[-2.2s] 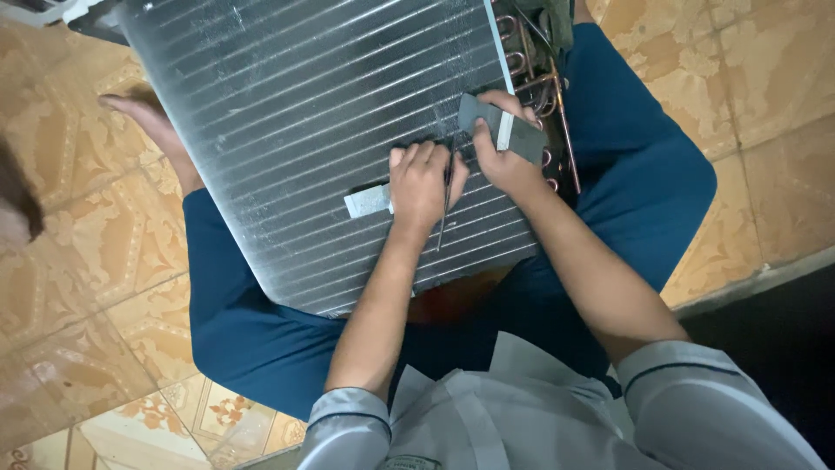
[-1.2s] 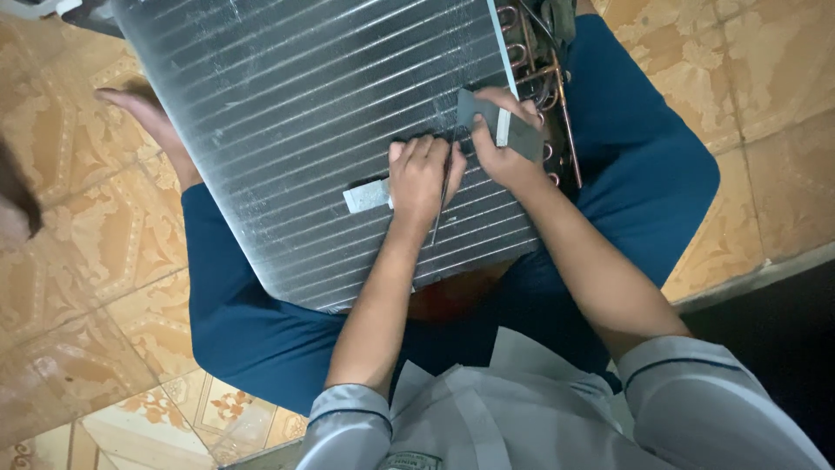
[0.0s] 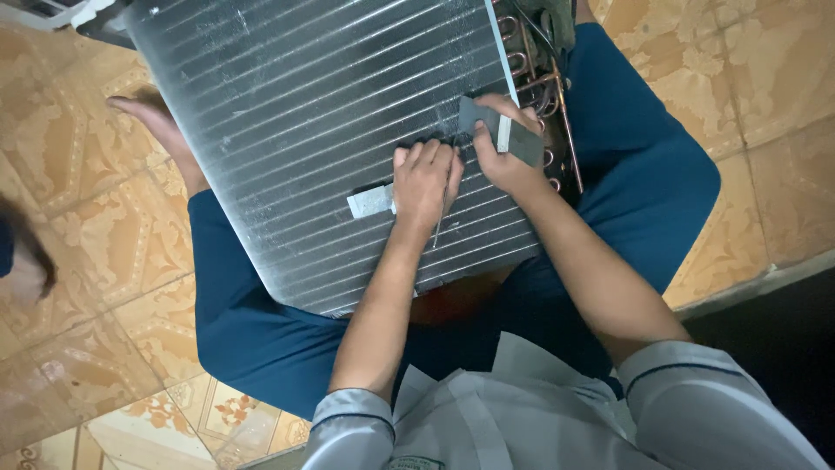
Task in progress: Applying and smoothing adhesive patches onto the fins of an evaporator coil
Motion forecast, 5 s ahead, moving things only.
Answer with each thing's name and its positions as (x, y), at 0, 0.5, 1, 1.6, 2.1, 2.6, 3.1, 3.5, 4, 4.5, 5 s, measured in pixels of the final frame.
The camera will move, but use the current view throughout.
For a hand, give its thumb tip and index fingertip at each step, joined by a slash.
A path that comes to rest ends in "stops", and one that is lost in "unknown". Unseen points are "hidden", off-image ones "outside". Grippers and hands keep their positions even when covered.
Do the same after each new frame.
thin grey strip: (444, 200) (444, 193) (446, 194) (445, 193) (446, 192) (450, 193) (445, 193) (444, 194) (433, 189) (434, 181) (436, 181)
left hand: (457, 149)/(450, 165) (453, 146)/(449, 163) (453, 149)/(447, 168) (454, 146)/(447, 166) (456, 149)/(447, 168) (453, 153)/(444, 170) (451, 154)/(448, 161) (449, 153)/(448, 162) (441, 155)/(437, 156) (442, 148)/(444, 137) (440, 155)/(437, 138)
right hand: (475, 122)/(473, 100) (478, 119)/(477, 99) (477, 120)/(474, 101) (476, 122)/(480, 104) (476, 121)/(480, 104) (476, 121)/(478, 103) (477, 127)/(483, 101) (478, 126)/(481, 101) (488, 124)/(492, 95) stops

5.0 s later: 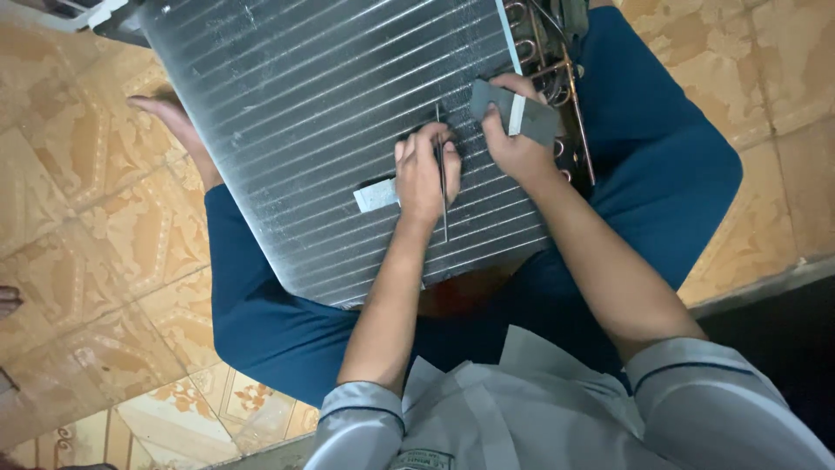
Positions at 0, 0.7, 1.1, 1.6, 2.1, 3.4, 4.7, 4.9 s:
left hand: (446, 147)/(443, 130) (453, 146)/(451, 153) (454, 149)/(453, 157) stops

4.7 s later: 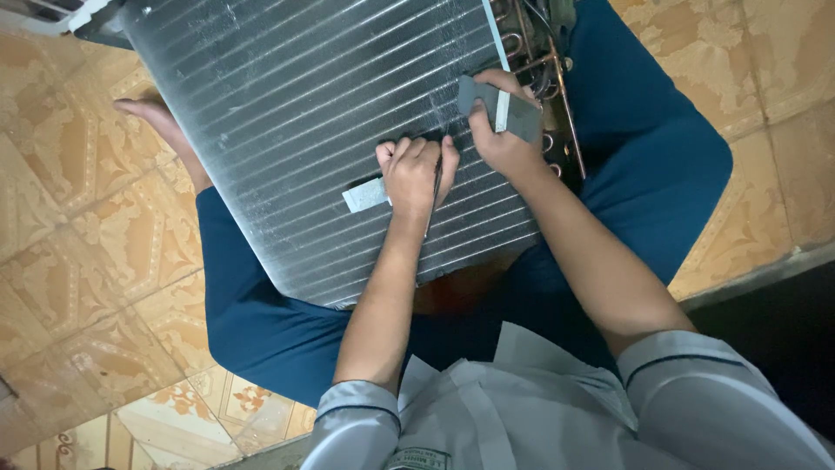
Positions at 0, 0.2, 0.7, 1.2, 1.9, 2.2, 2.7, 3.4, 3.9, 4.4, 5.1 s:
thin grey strip: (436, 185) (436, 185) (438, 183) (439, 184) (441, 183) (442, 182) (441, 183) (446, 175) (440, 183) (412, 125) (410, 59)
left hand: (444, 138)/(440, 158) (444, 139)/(439, 159) (453, 139)/(439, 161) (442, 136)/(442, 158) (449, 136)/(442, 160) (449, 136)/(442, 158) (446, 137)/(442, 158) (452, 146)/(444, 153) (448, 150)/(444, 155) (437, 141)/(419, 128) (400, 123)/(397, 102)

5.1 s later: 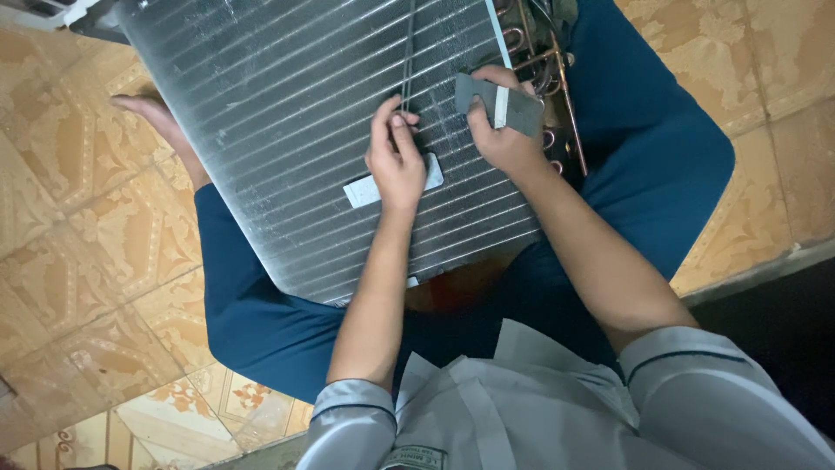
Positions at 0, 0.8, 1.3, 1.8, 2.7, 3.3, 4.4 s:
thin grey strip: (410, 55) (380, 93) (397, 94) (407, 102) stops
left hand: (400, 120)/(397, 98) (433, 112)/(424, 95) (438, 108)/(435, 101) (439, 111)/(438, 101) stops

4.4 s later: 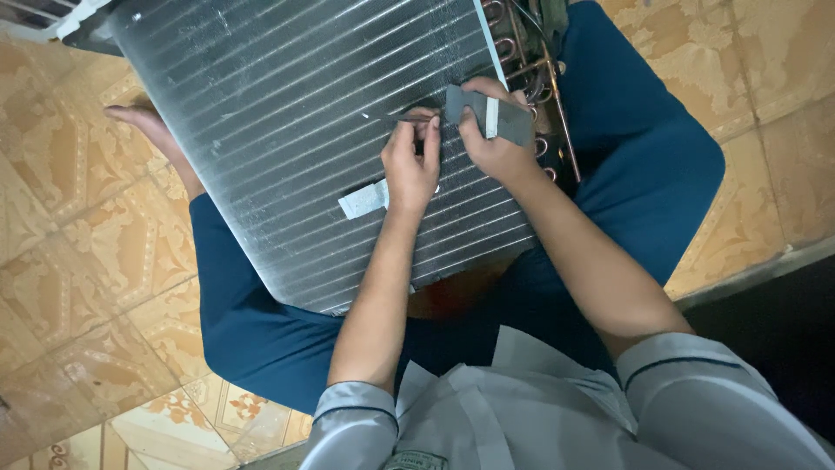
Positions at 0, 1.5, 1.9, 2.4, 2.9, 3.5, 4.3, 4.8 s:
thin grey strip: (402, 117) (402, 114) (409, 113) (406, 102) (399, 100) (418, 110) (390, 99) (390, 102)

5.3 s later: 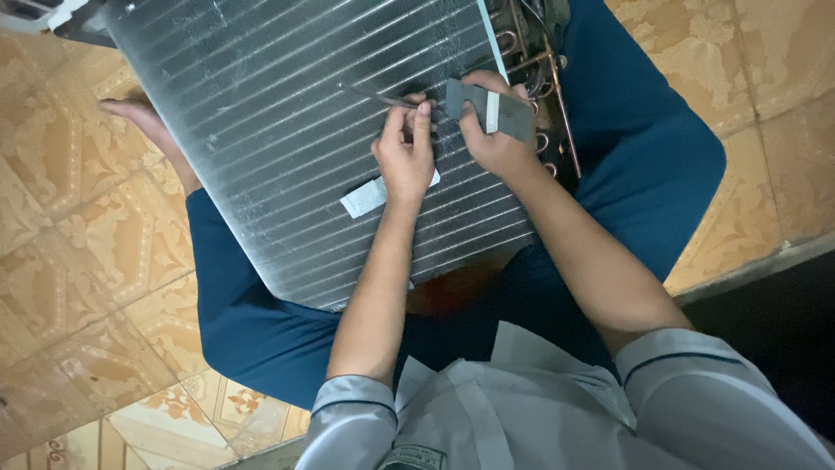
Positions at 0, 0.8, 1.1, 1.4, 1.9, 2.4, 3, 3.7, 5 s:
thin grey strip: (386, 99) (394, 103) (401, 108) (396, 105) (396, 105) (401, 106) (403, 90) (403, 94) (408, 94)

